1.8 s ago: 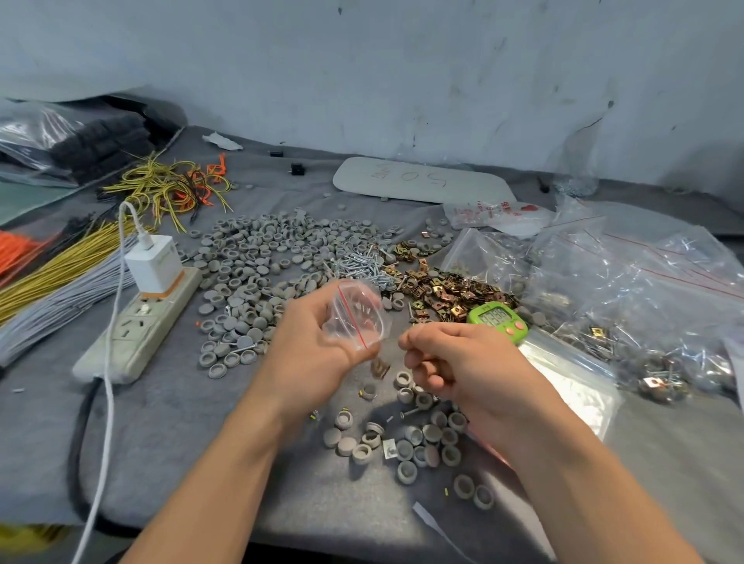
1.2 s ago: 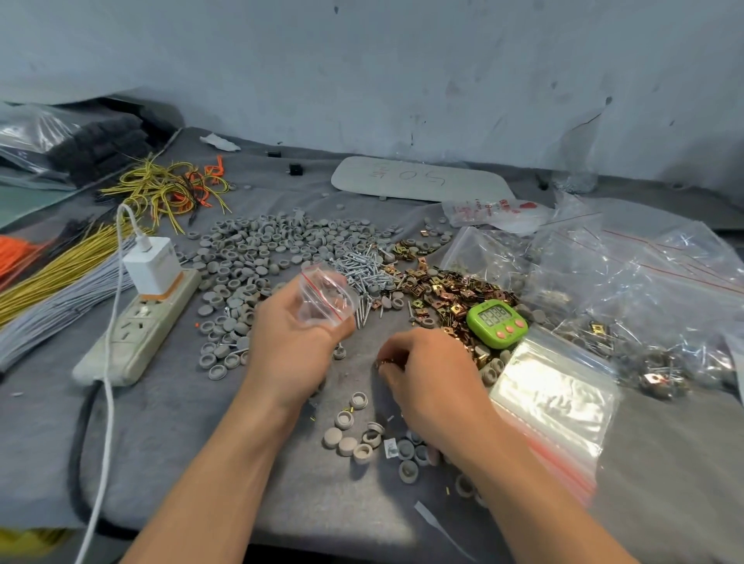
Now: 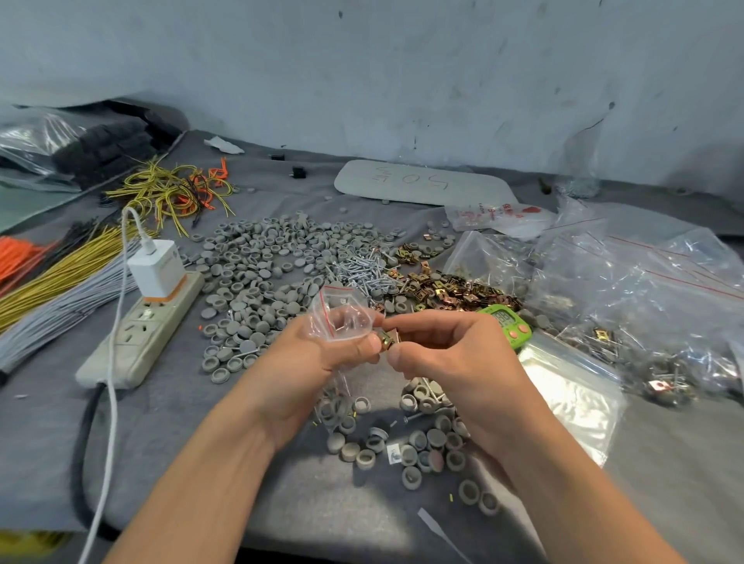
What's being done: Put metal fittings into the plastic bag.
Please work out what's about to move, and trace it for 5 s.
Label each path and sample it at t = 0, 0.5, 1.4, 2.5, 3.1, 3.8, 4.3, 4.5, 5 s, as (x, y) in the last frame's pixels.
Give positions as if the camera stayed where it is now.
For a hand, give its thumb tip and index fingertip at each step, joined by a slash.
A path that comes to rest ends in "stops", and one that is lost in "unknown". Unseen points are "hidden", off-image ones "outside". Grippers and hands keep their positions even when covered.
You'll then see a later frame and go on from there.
clear zip bag with red stripe: (339, 337) (343, 338) (350, 342) (351, 358) (355, 363) (360, 340) (357, 360) (363, 341) (378, 339)
small brass metal clips: (388, 338) (386, 344) hidden (394, 344) (399, 339) (397, 322) (408, 336) (410, 333) (414, 326)
left hand: (390, 347)/(386, 323) (399, 364)/(381, 336) (388, 364)/(381, 341) (391, 361)/(388, 347) (394, 353)/(398, 336) (403, 333)/(399, 319) (386, 328)/(372, 316) (407, 333)/(395, 330) (417, 352)/(408, 329)
right hand: (384, 359)/(380, 326) (389, 362)/(378, 335) (382, 362)/(373, 349) (401, 353)/(386, 342) (404, 352)/(396, 342) (400, 327)/(401, 315) (410, 339)/(395, 327) (392, 333)/(386, 344) (415, 310)/(398, 288)

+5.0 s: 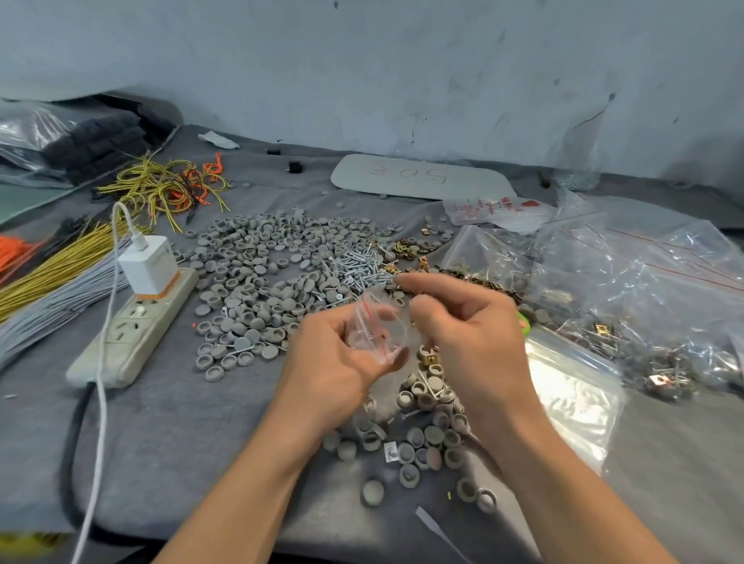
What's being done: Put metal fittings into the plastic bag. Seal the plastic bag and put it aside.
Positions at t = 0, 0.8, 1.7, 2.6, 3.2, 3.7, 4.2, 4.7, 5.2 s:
clear zip bag with red stripe: (374, 335) (357, 352) (350, 336) (348, 331) (370, 332) (380, 336) (380, 337) (383, 334) (381, 343)
small brass metal clips: (410, 322) (417, 309) (396, 330) (395, 326) (414, 306) (403, 311) (396, 321) (393, 353) (390, 384)
left hand: (414, 349)/(405, 325) (389, 315)/(383, 292) (400, 338)/(385, 315) (391, 338)/(380, 307) (408, 346)/(403, 326) (417, 349)/(419, 311) (424, 346)/(419, 315) (413, 342)/(420, 301) (379, 303)/(367, 268)
right hand: (412, 306)/(395, 283) (423, 320)/(414, 314) (393, 342)/(387, 327) (396, 332)/(389, 322) (404, 324)/(411, 294) (402, 333)/(406, 300) (400, 338)/(401, 312) (416, 304)/(406, 272) (402, 322)/(407, 311)

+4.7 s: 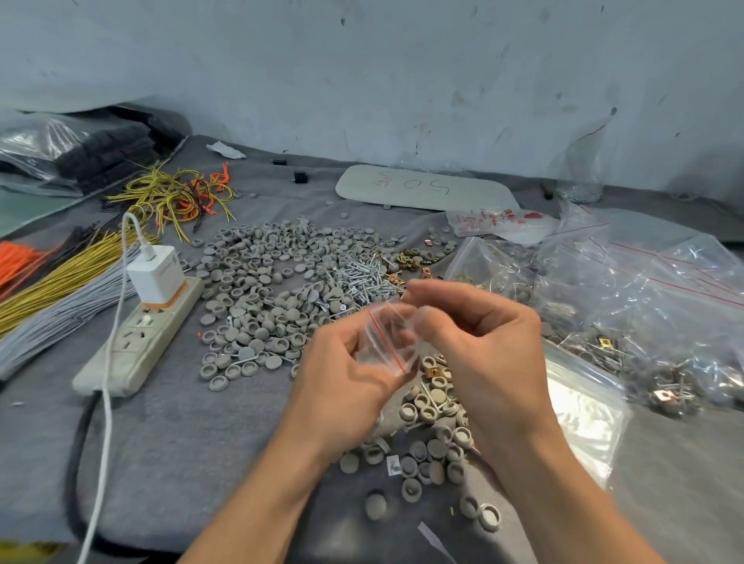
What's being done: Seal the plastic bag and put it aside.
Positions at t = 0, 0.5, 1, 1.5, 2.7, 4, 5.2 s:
clear zip bag with red stripe: (387, 347) (385, 356) (380, 355) (378, 361) (397, 370) (435, 297) (643, 299)
small brass metal clips: (396, 366) (393, 397) (394, 394) (388, 401) (388, 410) hidden hidden
left hand: (417, 355)/(423, 314) (383, 315)/(372, 281) (359, 289)/(358, 281) (347, 296)/(346, 288) (389, 314)/(396, 314) (431, 315)/(448, 323) (621, 369)/(636, 302)
right hand: (419, 317)/(410, 285) (406, 334)/(410, 324) (425, 299)/(423, 305) (421, 304)/(421, 316) (418, 308)/(417, 329) (437, 356)/(431, 325) (617, 339)/(627, 300)

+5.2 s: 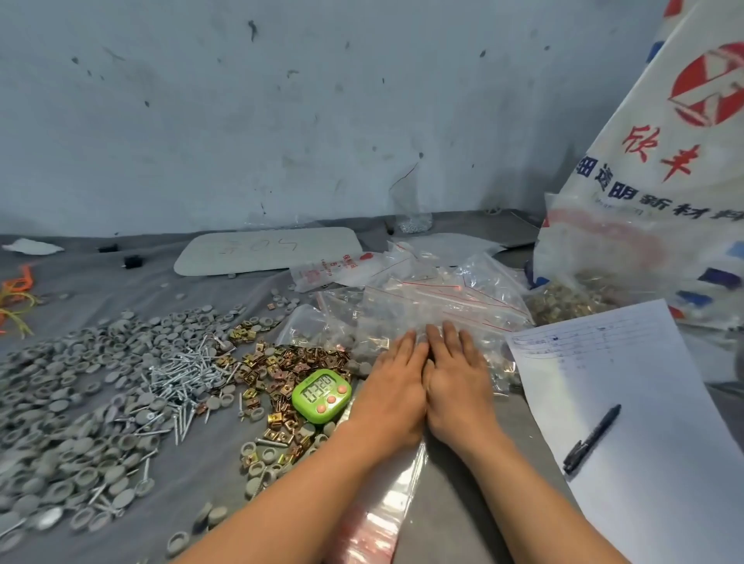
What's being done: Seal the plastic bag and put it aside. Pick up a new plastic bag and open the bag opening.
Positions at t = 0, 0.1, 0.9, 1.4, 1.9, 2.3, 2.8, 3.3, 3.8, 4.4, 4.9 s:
clear zip bag with red stripe: (432, 326) (436, 323) (450, 333) stops
clear zip bag with red stripe: (381, 488) (381, 488) (381, 488) (345, 496) (345, 499) (304, 383) (156, 436) (138, 475) (112, 484) (150, 485) (108, 471)
left hand: (432, 391)/(429, 330) (432, 393)/(428, 331) (232, 438)/(245, 403) (233, 470)/(261, 458) (236, 469)/(262, 468) (233, 459)/(251, 443) (190, 439)/(188, 464) (143, 435)/(147, 443) (176, 466)/(165, 466) (182, 456)/(173, 458) (105, 457)/(104, 444)
right hand: (426, 364)/(430, 325) (425, 363)/(430, 325) (361, 472)/(375, 471) (335, 485)/(347, 445) (362, 472)/(357, 484) (341, 376)/(323, 382) (218, 435)/(189, 452) (168, 455)/(145, 467) (160, 451)/(136, 476) (189, 436)/(180, 438) (176, 467)/(169, 485)

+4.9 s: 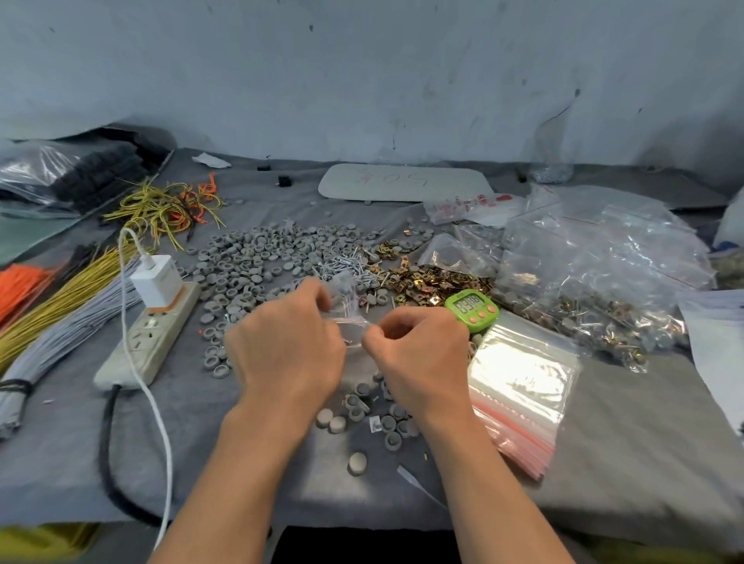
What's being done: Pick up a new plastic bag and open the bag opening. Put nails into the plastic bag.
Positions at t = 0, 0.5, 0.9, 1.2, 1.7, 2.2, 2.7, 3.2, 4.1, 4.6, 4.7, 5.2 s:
clear zip bag with red stripe: (346, 312) (365, 306) (335, 300) (321, 285) (345, 294) (297, 269) (337, 267) (342, 280) (340, 275) (343, 266) (342, 268) (347, 275)
left hand: (323, 310)/(324, 300) (341, 333)/(353, 327) (353, 345)/(369, 305) (369, 344)/(386, 292) (347, 344)/(353, 259) (299, 273)/(281, 239) (335, 280)/(334, 225) (335, 297)/(346, 245) (347, 272)/(352, 230) (348, 274)/(339, 220) (349, 274)/(340, 221) (349, 285)/(347, 227)
right hand: (370, 331)/(367, 342) (355, 335)/(336, 328) (375, 333)/(356, 333) (357, 319)/(352, 297) (360, 285)/(342, 307) (370, 295)/(350, 280) (364, 311)/(353, 301) (374, 306)/(370, 303) (349, 261)/(333, 259) (375, 317)/(357, 312) (373, 312)/(357, 311) (375, 322)/(357, 316)

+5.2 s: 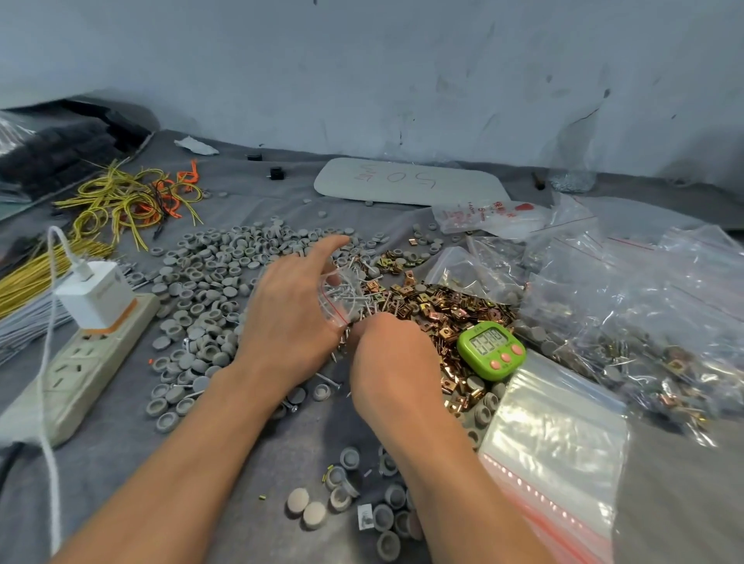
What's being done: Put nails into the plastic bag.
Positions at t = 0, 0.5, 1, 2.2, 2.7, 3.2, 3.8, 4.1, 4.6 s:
clear zip bag with red stripe: (339, 297) (343, 313) (328, 294) (337, 292) (305, 276) (318, 280) (333, 296) (327, 294) (324, 287)
small bunch of silver nails: hidden (344, 299) (330, 274) hidden hidden hidden hidden hidden hidden
silver nail: hidden hidden hidden hidden hidden (384, 299) (331, 277) (331, 278) hidden
left hand: (341, 308)/(343, 237) (353, 316)/(366, 244) (342, 297)/(343, 231) (339, 300)/(336, 242) (305, 288)/(288, 223) (320, 292)/(307, 229) (338, 307)/(328, 226) (342, 297)/(323, 220) (336, 297)/(311, 224)
right hand: (371, 359)/(350, 350) (353, 282)/(337, 281) (325, 272)/(314, 270) (375, 295)/(364, 292) (358, 343)/(359, 338) (377, 354)/(369, 338) (339, 272)/(345, 268) (340, 283)/(339, 274) (366, 273)/(351, 291)

